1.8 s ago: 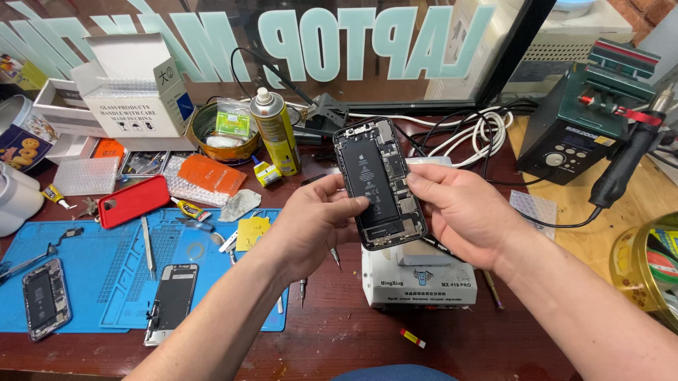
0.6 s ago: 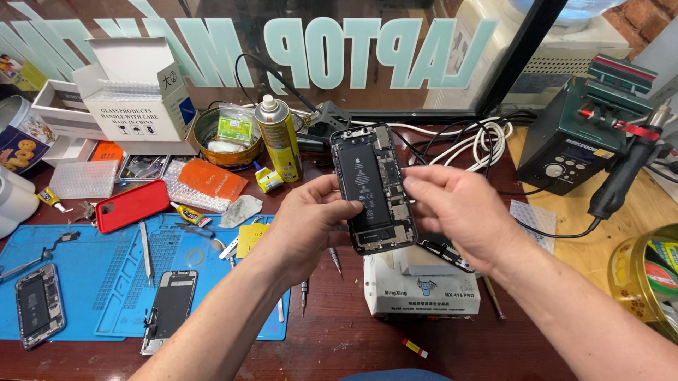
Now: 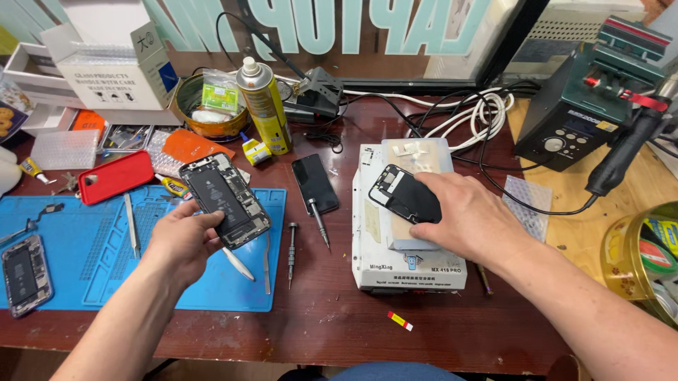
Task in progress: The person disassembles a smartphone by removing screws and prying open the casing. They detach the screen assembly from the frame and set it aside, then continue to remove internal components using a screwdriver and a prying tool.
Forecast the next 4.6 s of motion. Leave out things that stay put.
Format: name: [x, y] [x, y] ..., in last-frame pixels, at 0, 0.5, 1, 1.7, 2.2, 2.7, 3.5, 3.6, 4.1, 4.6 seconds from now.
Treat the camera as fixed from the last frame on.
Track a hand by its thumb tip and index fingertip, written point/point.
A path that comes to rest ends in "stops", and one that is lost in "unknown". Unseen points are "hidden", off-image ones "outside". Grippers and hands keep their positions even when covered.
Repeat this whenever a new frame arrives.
opened phone chassis with battery: [225, 200] [237, 248] [227, 190] [236, 193] stops
black phone screen assembly: [413, 203] [414, 200] [411, 203] [421, 208] [421, 208] [417, 205] [421, 232] stops
gold screwdriver with purple band: [484, 278] [484, 278] [484, 278] [484, 278] [495, 237] [554, 148] [502, 154] [490, 153] [464, 149] [459, 150]
left hand: [222, 213]/[223, 203] [230, 257]/[232, 248] [225, 199]/[226, 197] [232, 191]/[220, 186] [341, 186]/[345, 182] [368, 196]/[372, 194] [383, 188]/[387, 186] [382, 187]/[384, 185] [378, 189]/[380, 183] [405, 191]/[393, 178]
right hand: [418, 233]/[419, 174] [412, 221]/[414, 165] [424, 203]/[432, 171] [508, 237]/[510, 234] [497, 255]/[500, 249] [546, 155]/[549, 147] [499, 161]/[481, 157] [487, 161]/[473, 158] [453, 161]/[497, 125] [452, 164]/[495, 118]

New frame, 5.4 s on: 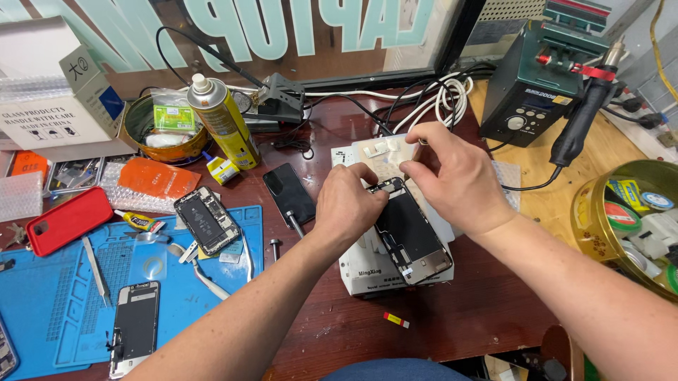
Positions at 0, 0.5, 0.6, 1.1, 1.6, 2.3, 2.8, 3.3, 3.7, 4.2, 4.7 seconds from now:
gold screwdriver with purple band: [415, 161] [419, 161] [415, 164] [423, 160] [437, 162] [433, 162] [417, 163] [424, 162] [429, 160] [419, 159] [417, 160]
right hand: [406, 165]/[416, 139] [411, 156]/[407, 145] [408, 160]/[410, 151] [420, 156]/[411, 145] [435, 155]/[429, 143] [433, 153]/[427, 138] [405, 173]/[410, 153] [416, 156]/[415, 145] [420, 157]/[422, 145] [418, 154]/[414, 139] [415, 153]/[413, 137]

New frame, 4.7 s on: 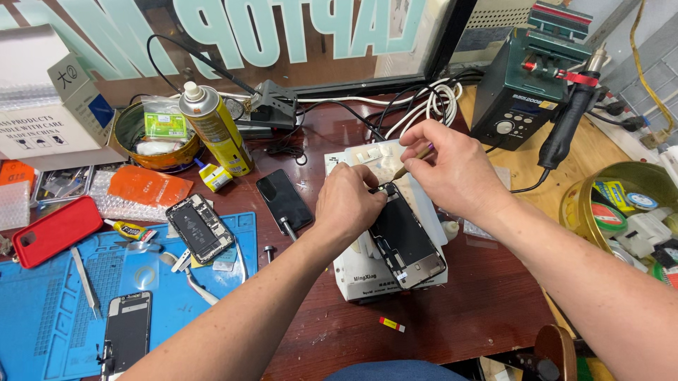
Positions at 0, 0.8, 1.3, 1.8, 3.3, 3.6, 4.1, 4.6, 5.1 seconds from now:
gold screwdriver with purple band: [411, 164] [391, 176] [399, 166] [337, 171] [195, 219] [282, 175] [297, 210] [260, 271] [264, 261]
silver precision screwdriver: [289, 229] [289, 229] [289, 229] hidden [274, 267] [290, 276] [290, 276] [290, 276] [295, 258]
left hand: [382, 197]/[372, 187] [381, 197]/[370, 186] [385, 196]/[366, 178] [356, 200]/[348, 186] [247, 221]/[250, 215] [317, 192]/[318, 183] [321, 233]/[323, 238] [278, 286]/[260, 282] [299, 270]/[293, 272]
right hand: [409, 158]/[407, 142] [393, 163]/[387, 152] [397, 155]/[388, 121] [334, 183]/[344, 173] [277, 236]/[282, 233] [311, 175]/[313, 171] [315, 205]/[319, 200] [336, 207]/[332, 203] [357, 204]/[351, 199]

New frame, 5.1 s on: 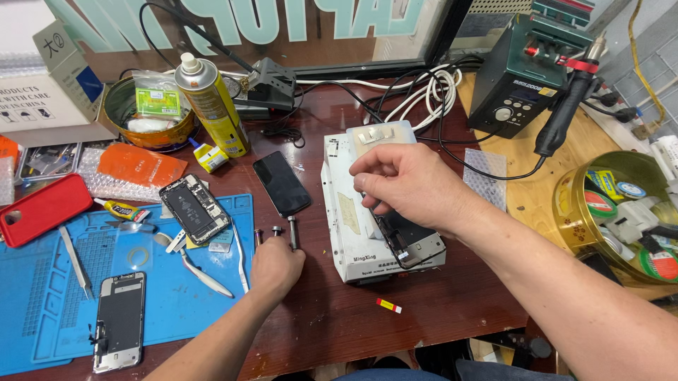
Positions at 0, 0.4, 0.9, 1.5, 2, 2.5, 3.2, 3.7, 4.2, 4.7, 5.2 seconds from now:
black phone screen assembly: [407, 230] [407, 230] [407, 214] [404, 216] [402, 215] [398, 215] [400, 218] [400, 218] [404, 214] stops
silver precision screwdriver: [293, 237] [348, 167] [448, 128] [430, 134] [409, 146] [402, 152] [409, 149] [426, 132] [472, 131] [499, 139] [462, 144]
left hand: [295, 252]/[289, 254] [344, 196]/[337, 189] [383, 173]/[367, 157] [382, 175]/[374, 167] [379, 175]/[373, 167] [379, 178]/[371, 168] [380, 180]/[372, 169] [383, 175]/[371, 162] [339, 143]/[338, 138] [370, 137]/[365, 132] [383, 165]/[384, 160]
right hand: [358, 181]/[352, 178] [350, 174]/[349, 164] [437, 126]/[447, 98] [421, 136]/[428, 112] [392, 132]/[407, 127] [390, 136]/[388, 135] [397, 142]/[395, 129] [417, 133]/[408, 117] [468, 125]/[463, 114] [492, 135]/[488, 125] [450, 145]/[445, 136]

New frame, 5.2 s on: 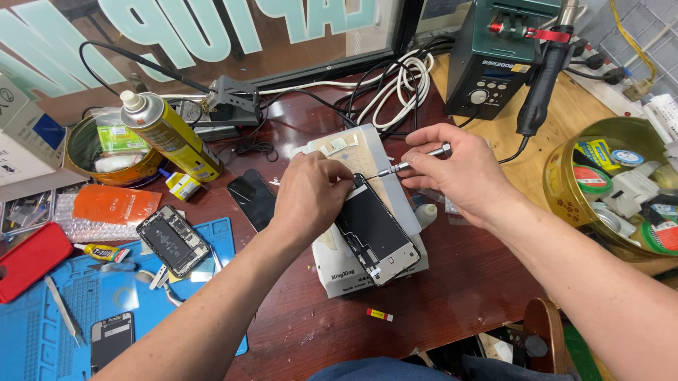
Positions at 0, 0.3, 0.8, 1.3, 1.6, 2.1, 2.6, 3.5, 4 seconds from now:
silver precision screwdriver: [411, 162] [411, 162] [412, 162] [411, 162] [410, 162] [410, 161] [408, 160] [397, 160] [371, 163]
right hand: [411, 155]/[408, 145] [411, 158]/[407, 145] [409, 158]/[407, 144] [409, 157]/[408, 143] [408, 157]/[406, 141] [407, 156]/[406, 140] [405, 154]/[403, 137] [395, 154]/[390, 133] [370, 158]/[351, 140]

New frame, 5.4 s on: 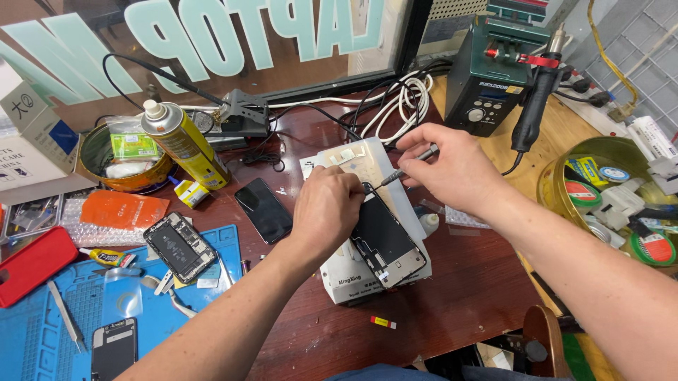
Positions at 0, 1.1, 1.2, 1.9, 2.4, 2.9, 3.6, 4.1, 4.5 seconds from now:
silver precision screwdriver: [406, 168] [404, 171] [401, 170] [378, 173] [384, 168] [405, 160] [387, 141] [370, 144] [284, 255]
left hand: [356, 196]/[359, 192] [360, 191]/[360, 195] [359, 191]/[359, 195] [359, 191]/[361, 193] [358, 193]/[361, 192] [360, 191]/[360, 188] [352, 187]/[352, 192] [328, 180]/[327, 183] [225, 207]/[224, 219]
right hand: [403, 163]/[400, 150] [402, 163]/[402, 151] [401, 164]/[399, 149] [369, 162]/[364, 155] [385, 167]/[363, 156] [404, 152]/[396, 132] [391, 126]/[395, 118] [369, 129]/[375, 122] [279, 247]/[270, 220]

